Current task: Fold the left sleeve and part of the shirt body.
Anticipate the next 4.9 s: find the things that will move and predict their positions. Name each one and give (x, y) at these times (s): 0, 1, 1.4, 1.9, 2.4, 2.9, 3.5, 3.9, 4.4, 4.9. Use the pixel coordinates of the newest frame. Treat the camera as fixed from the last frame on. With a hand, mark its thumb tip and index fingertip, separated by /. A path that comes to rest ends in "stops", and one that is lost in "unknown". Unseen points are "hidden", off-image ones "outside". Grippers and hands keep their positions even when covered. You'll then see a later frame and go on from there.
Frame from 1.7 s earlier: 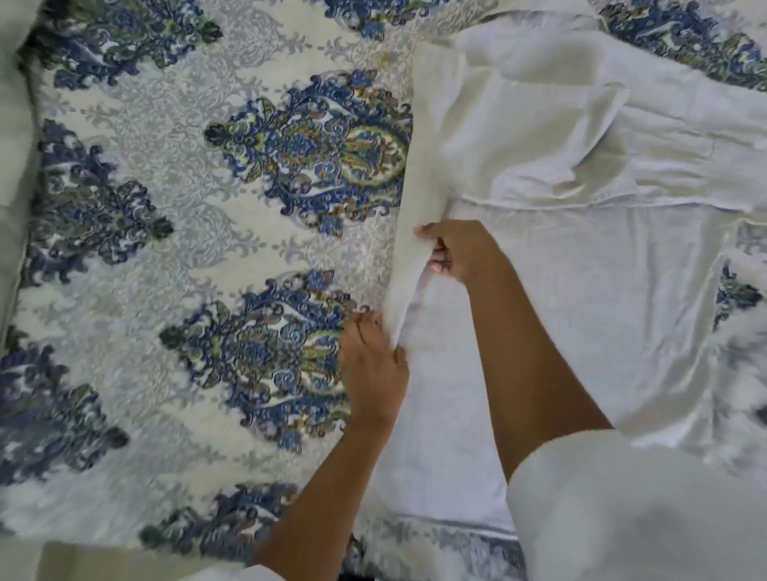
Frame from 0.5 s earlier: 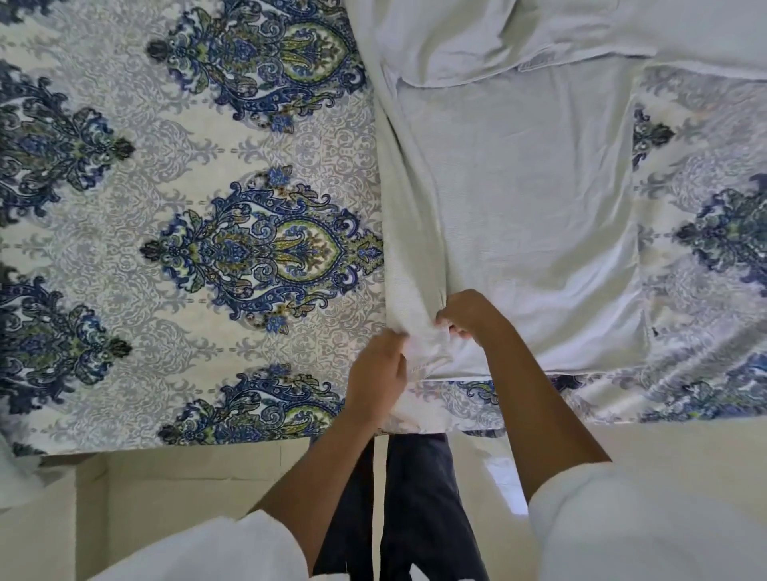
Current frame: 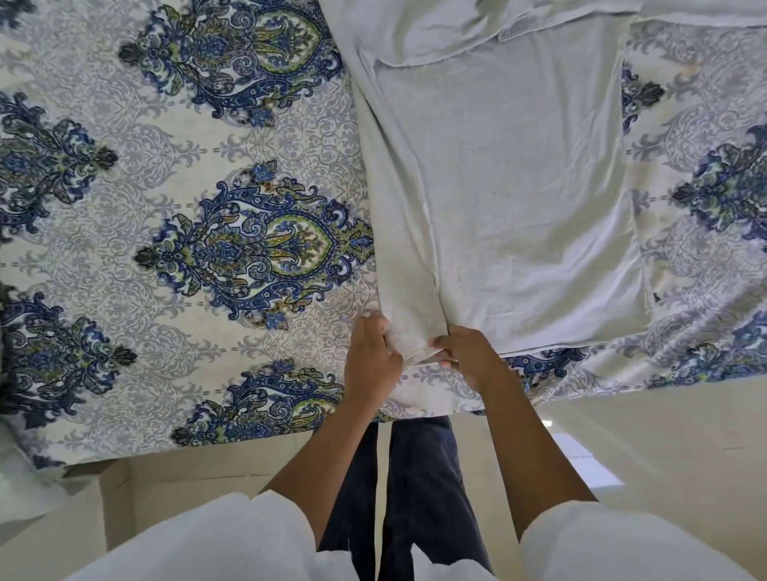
left hand: (390, 351)/(388, 334) (390, 361)/(383, 358) (395, 374)/(400, 354) (427, 302)/(422, 292) (417, 285)/(420, 293) (340, 93)/(352, 76) outside outside outside outside
right hand: (430, 347)/(426, 339) (422, 345)/(418, 339) (435, 303)/(436, 310) (429, 216)/(431, 222) (419, 173)/(428, 183) (394, 105)/(394, 125) (409, 30)/(404, 37) (435, 15)/(450, 3) (429, 17)/(435, 12) (405, 22)/(411, 36)

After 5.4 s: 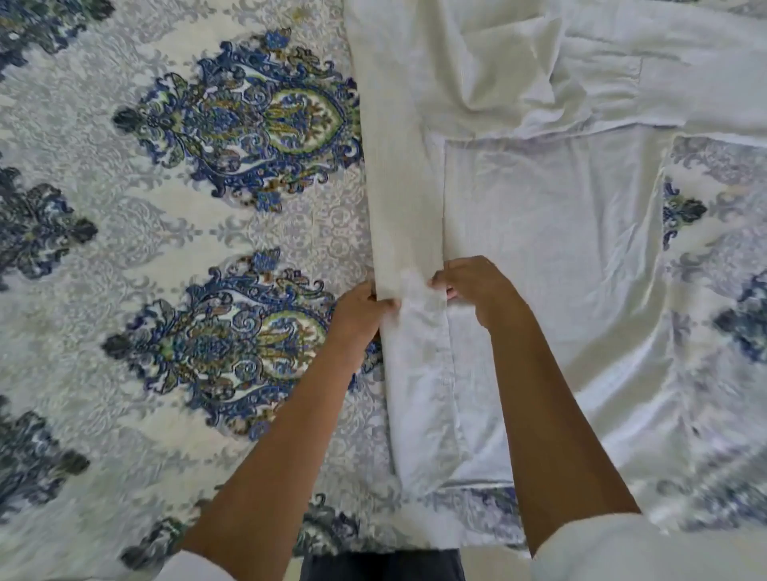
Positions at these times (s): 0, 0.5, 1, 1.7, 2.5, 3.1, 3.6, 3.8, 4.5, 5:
white long-sleeved shirt: (521, 180) (521, 194) (517, 194) (517, 194) (517, 194) (502, 179) (538, 166) (512, 198) (516, 209) (522, 205)
left hand: (397, 305)/(396, 292) (410, 421)/(408, 407) (432, 392)/(421, 354) (397, 363)/(409, 316) (408, 198)/(413, 200) (433, 142)/(452, 118) (344, 101)/(394, 122) (353, 213)/(385, 240) (393, 368)/(405, 359) (404, 378)/(390, 385)
right hand: (429, 285)/(436, 285) (436, 414)/(447, 417) (413, 319)/(402, 292) (400, 235)/(406, 198) (469, 294)/(450, 287) (606, 75)/(584, 88) (449, 159)/(445, 155) (424, 295)/(414, 294) (466, 331)/(427, 375) (449, 436)/(447, 418)

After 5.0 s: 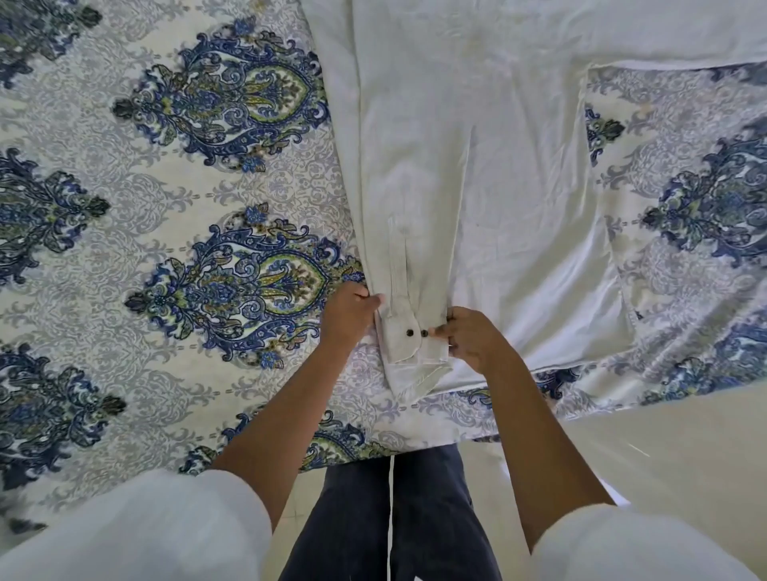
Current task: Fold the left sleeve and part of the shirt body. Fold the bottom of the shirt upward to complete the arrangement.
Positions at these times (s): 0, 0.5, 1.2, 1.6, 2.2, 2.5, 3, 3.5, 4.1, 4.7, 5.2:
left hand: (385, 295)/(374, 301) (376, 286)/(360, 283) (339, 27)/(329, 47) outside outside outside/(338, 2) (321, 7)/(323, 6) outside (388, 213)/(373, 178) (392, 363)/(397, 337) (509, 274)/(491, 281)
right hand: (429, 339)/(426, 326) (426, 319)/(433, 323) (437, 108)/(439, 112) (434, 115)/(435, 114) outside (458, 97)/(463, 126) (434, 120)/(440, 137) (434, 113)/(431, 121) (427, 202)/(444, 176) (437, 359)/(430, 340) (570, 272)/(554, 254)

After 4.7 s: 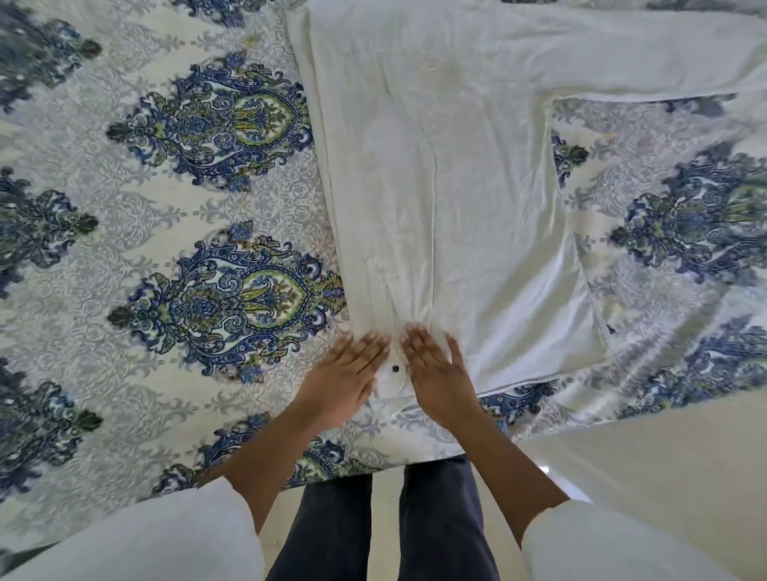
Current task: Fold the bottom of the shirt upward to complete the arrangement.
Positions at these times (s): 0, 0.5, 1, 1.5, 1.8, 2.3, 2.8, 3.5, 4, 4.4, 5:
white long-sleeved shirt: (437, 162) (437, 162) (436, 170) (427, 157) (427, 118) (415, 181) (415, 170) (423, 172) (426, 174) (432, 182) (443, 186)
left hand: (372, 377)/(378, 351) (480, 287)/(465, 295) (537, 282)/(545, 282) (562, 155)/(545, 128) (538, 111)/(535, 93) (447, 133)/(453, 130) (435, 200)/(442, 195) (443, 245)/(450, 243) (481, 332)/(476, 331) (488, 370)/(491, 365) (507, 386)/(503, 372)
right hand: (416, 373)/(410, 354) (540, 286)/(526, 270) (593, 342)/(596, 337) (577, 269)/(577, 270) (570, 266)/(552, 262) (491, 298)/(482, 273) (492, 358)/(478, 359) (508, 351)/(491, 350) (546, 360)/(525, 358) (546, 371)/(539, 368) (535, 364)/(540, 373)

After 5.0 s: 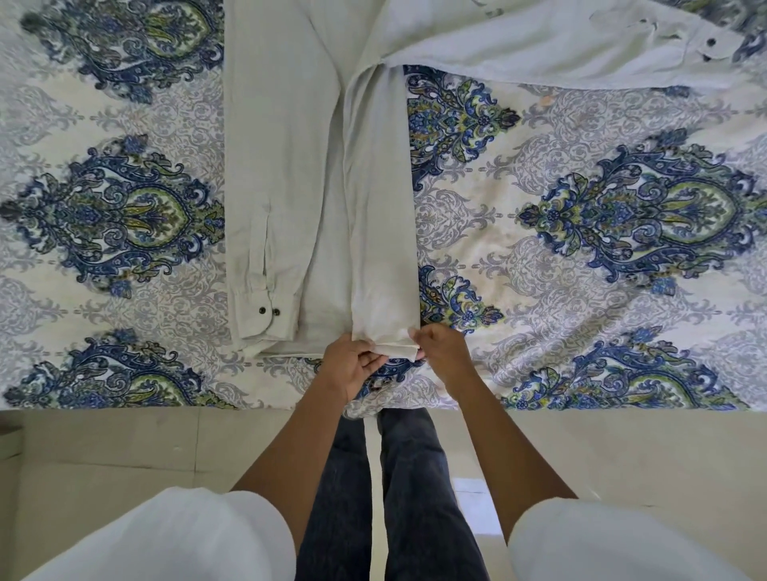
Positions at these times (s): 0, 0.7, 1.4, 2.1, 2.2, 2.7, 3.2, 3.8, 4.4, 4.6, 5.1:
white long-sleeved shirt: (324, 120) (315, 121) (320, 88) (304, 37) (302, 25) (292, 46) (292, 42) (315, 75) (320, 64) (321, 76) (328, 78)
left hand: (376, 350)/(375, 335) (341, 199)/(345, 181) (375, 89)/(382, 60) outside outside outside outside outside outside outside outside
right hand: (411, 334)/(413, 343) (394, 233)/(393, 209) (472, 83)/(464, 93) outside (247, 60)/(252, 42) (354, 13)/(355, 10) outside outside (392, 57)/(397, 39) (393, 50)/(396, 52) (397, 29)/(398, 57)

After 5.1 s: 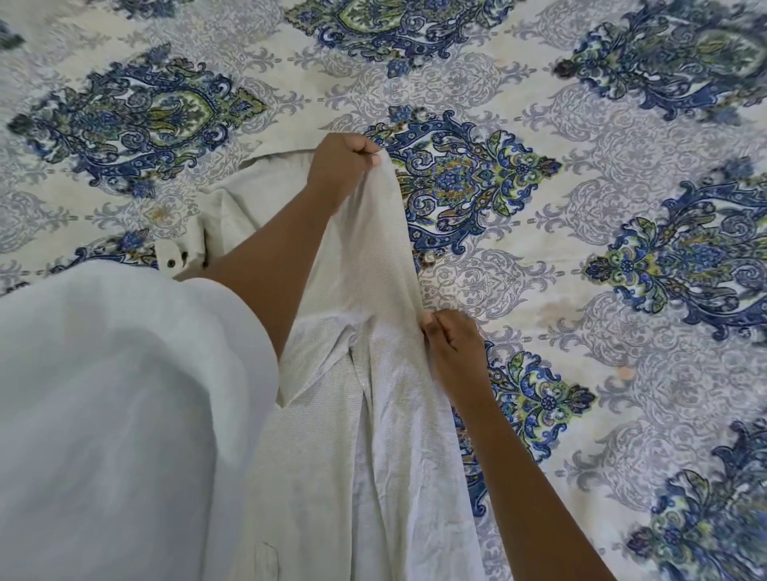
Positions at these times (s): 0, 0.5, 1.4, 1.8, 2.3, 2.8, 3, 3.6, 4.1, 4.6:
white long-sleeved shirt: (342, 365) (339, 371) (327, 368) (333, 384) (328, 413) (325, 429) stops
left hand: (371, 161)/(376, 151) (329, 206)/(332, 206) (351, 367)/(352, 381) (333, 399)/(341, 401) outside/(402, 574) outside/(419, 540) outside/(439, 551) (403, 578)/(394, 516) outside (229, 400)/(179, 369)
right hand: (424, 310)/(429, 340) (416, 309)/(407, 312) (434, 412)/(420, 395) (436, 521)/(427, 502) outside/(481, 566) (430, 516)/(418, 471) (396, 410)/(384, 366) (396, 401)/(408, 351) outside (333, 454)/(319, 433)

